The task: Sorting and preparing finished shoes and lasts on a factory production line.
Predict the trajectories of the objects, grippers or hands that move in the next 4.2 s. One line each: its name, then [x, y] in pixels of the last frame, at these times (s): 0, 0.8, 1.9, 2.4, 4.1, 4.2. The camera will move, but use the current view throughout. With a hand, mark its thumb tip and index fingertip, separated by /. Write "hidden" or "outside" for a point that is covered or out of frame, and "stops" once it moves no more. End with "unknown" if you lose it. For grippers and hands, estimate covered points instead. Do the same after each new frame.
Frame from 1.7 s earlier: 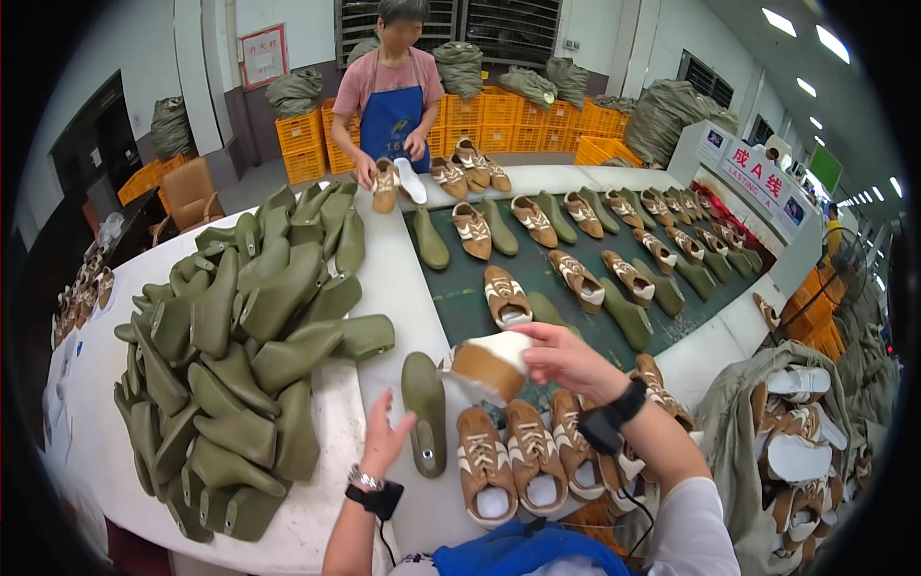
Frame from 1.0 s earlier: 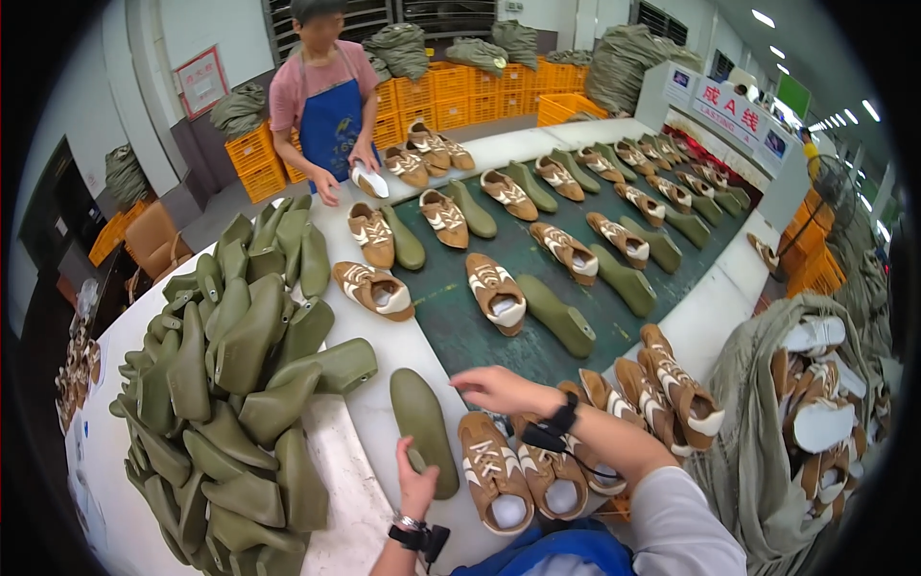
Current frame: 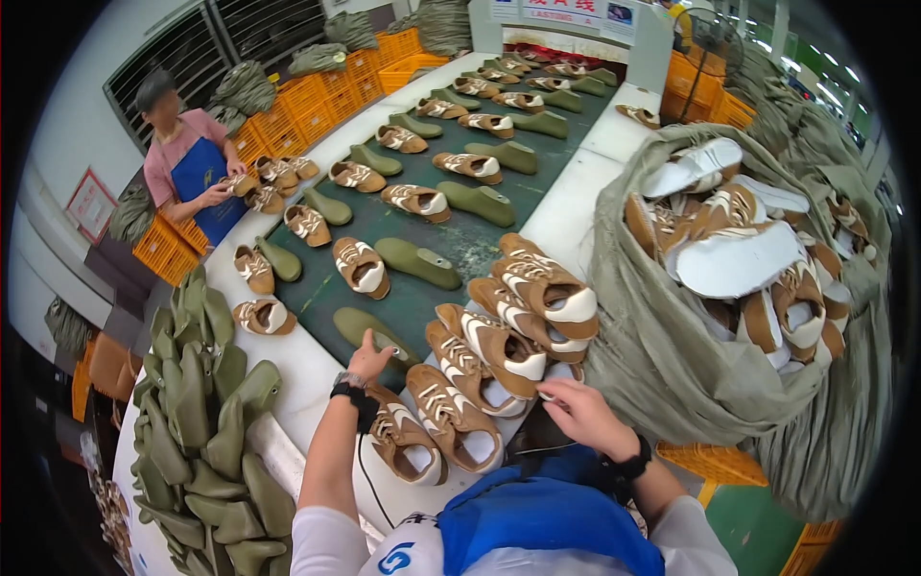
green shoe last: [371, 337] [382, 308] stops
brown sneaker with white stripes: [492, 347] [465, 342] [341, 348] [318, 318] [332, 300] [332, 300]
left hand: [393, 351]/[371, 330] [410, 384]/[387, 353] [421, 455]/[393, 430] [425, 461]/[399, 435] [520, 387]/[519, 355] [521, 388]/[519, 355]
right hand: [552, 405]/[545, 390] [561, 363]/[547, 362] [348, 354]/[340, 337] [356, 334]/[340, 329] [853, 222]/[855, 189] [847, 218]/[849, 189]

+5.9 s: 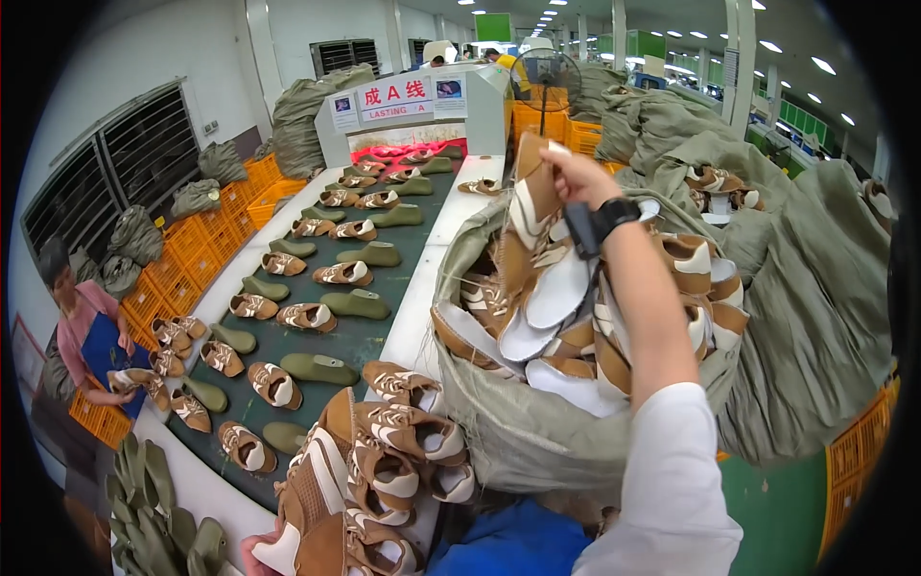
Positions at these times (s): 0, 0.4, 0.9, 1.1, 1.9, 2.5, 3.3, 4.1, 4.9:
brown sneaker with white stripes: [312, 492] [308, 498] [237, 532] [237, 550] [150, 490] [151, 489] [186, 504] [186, 504] hidden
brown sneaker with white stripes: [530, 204] [586, 100] [285, 444] [254, 500] [180, 479] [201, 479] [201, 479] [201, 479] hidden
green shoe last: outside outside outside outside outside outside outside outside [260, 495]
left hand: outside/[263, 533] [286, 560]/[265, 526] outside/[268, 570] outside/[265, 568] [174, 503]/[176, 500] [161, 521]/[161, 515] outside/[202, 565] outside outside
right hand: [539, 159]/[545, 172] [578, 218]/[608, 187] [345, 536]/[329, 520] [306, 558]/[290, 543] [332, 533]/[323, 525] [352, 539]/[345, 532] [385, 571]/[376, 564] outside [282, 483]/[283, 470]

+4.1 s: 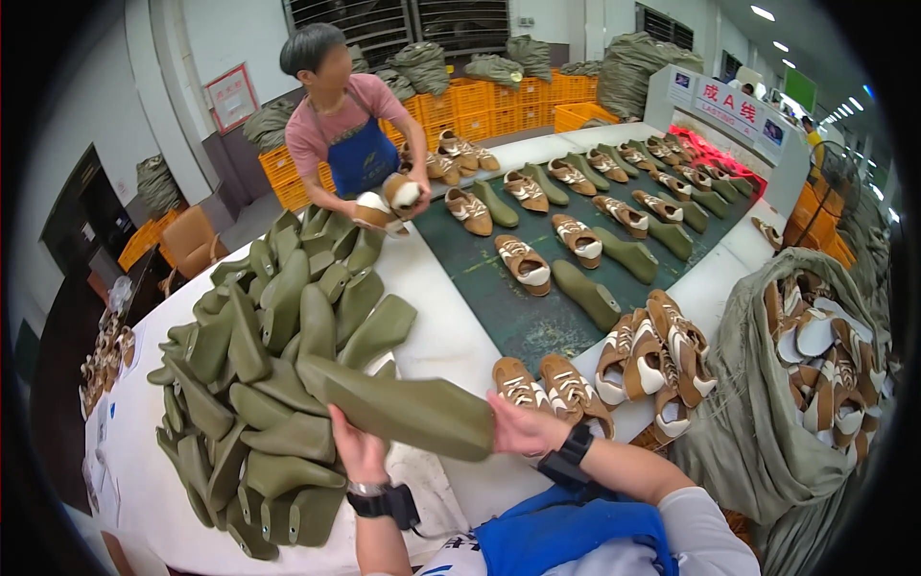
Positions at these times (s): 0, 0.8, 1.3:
green shoe last: [403, 408] [521, 307] [514, 304]
green shoe last: hidden [369, 404] [418, 440]
left hand: [329, 407]/[343, 387] [382, 460]/[357, 414] [410, 459]/[395, 446]
right hand: [488, 401]/[467, 410] [529, 320]/[534, 311] [524, 343]/[524, 328]

